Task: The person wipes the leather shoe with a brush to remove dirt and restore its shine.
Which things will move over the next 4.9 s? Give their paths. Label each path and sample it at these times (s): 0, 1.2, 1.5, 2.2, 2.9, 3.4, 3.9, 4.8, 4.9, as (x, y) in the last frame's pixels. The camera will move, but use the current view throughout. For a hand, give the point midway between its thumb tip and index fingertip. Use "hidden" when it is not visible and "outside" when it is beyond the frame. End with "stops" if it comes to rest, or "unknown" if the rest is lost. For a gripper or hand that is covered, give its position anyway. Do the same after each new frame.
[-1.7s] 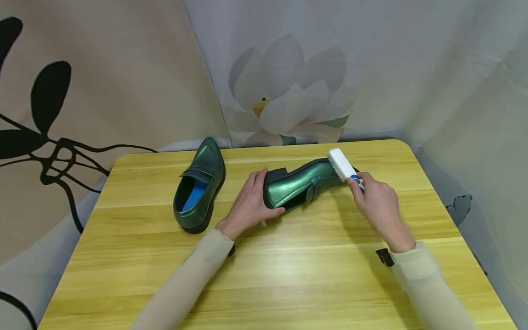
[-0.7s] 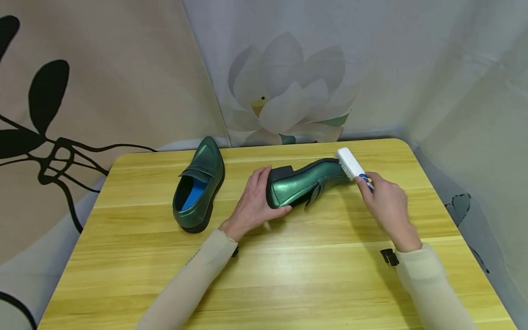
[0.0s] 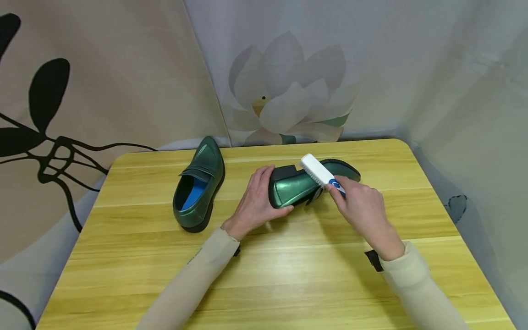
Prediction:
white shoe brush with blue handle: (323, 175) (354, 171) (337, 175) (308, 192) (306, 192) (303, 195) (318, 181) (327, 174) (316, 178)
right hand: (324, 184) (357, 179) (339, 185) (313, 200) (314, 198) (311, 198) (321, 189) (333, 182) (323, 184)

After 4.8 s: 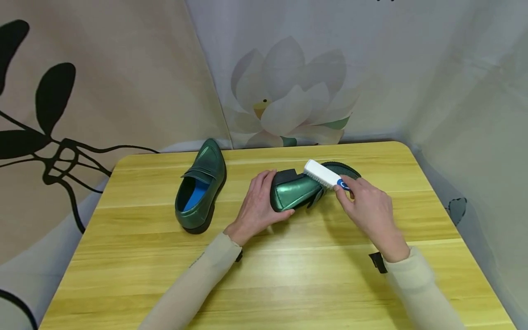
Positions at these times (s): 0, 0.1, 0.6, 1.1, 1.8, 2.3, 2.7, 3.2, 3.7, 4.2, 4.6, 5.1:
green leather loafer: (309, 186) (309, 189) (309, 187) (309, 191) (310, 185) (310, 182) (308, 183) (307, 184) (306, 181) (305, 177) (301, 174) (298, 173)
white shoe brush with blue handle: (328, 176) (316, 180) (323, 174) (309, 178) (338, 173) (368, 175) (362, 170) (322, 175) (358, 167) (373, 169) (366, 169) (361, 170)
right hand: (333, 183) (323, 186) (326, 182) (317, 183) (343, 179) (372, 182) (365, 179) (329, 181) (361, 175) (375, 177) (370, 178) (364, 179)

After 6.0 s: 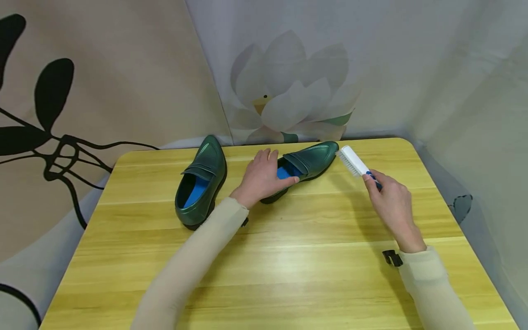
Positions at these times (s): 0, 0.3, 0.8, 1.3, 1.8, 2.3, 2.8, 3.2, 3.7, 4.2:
green leather loafer: (297, 168) (299, 166) (299, 166) (288, 146) (215, 123) (147, 136) (153, 168) (160, 175) (163, 178) (168, 168)
white shoe brush with blue handle: (358, 165) (357, 166) (359, 165) (358, 164) (356, 164) (354, 165) (352, 167) (351, 167) (352, 168) (339, 180)
left hand: (282, 164) (290, 166) (287, 167) (269, 154) (200, 145) (133, 157) (136, 178) (145, 186) (153, 186) (166, 160)
right hand: (361, 174) (360, 175) (362, 175) (361, 173) (358, 173) (356, 174) (355, 174) (355, 176) (354, 177) (344, 187)

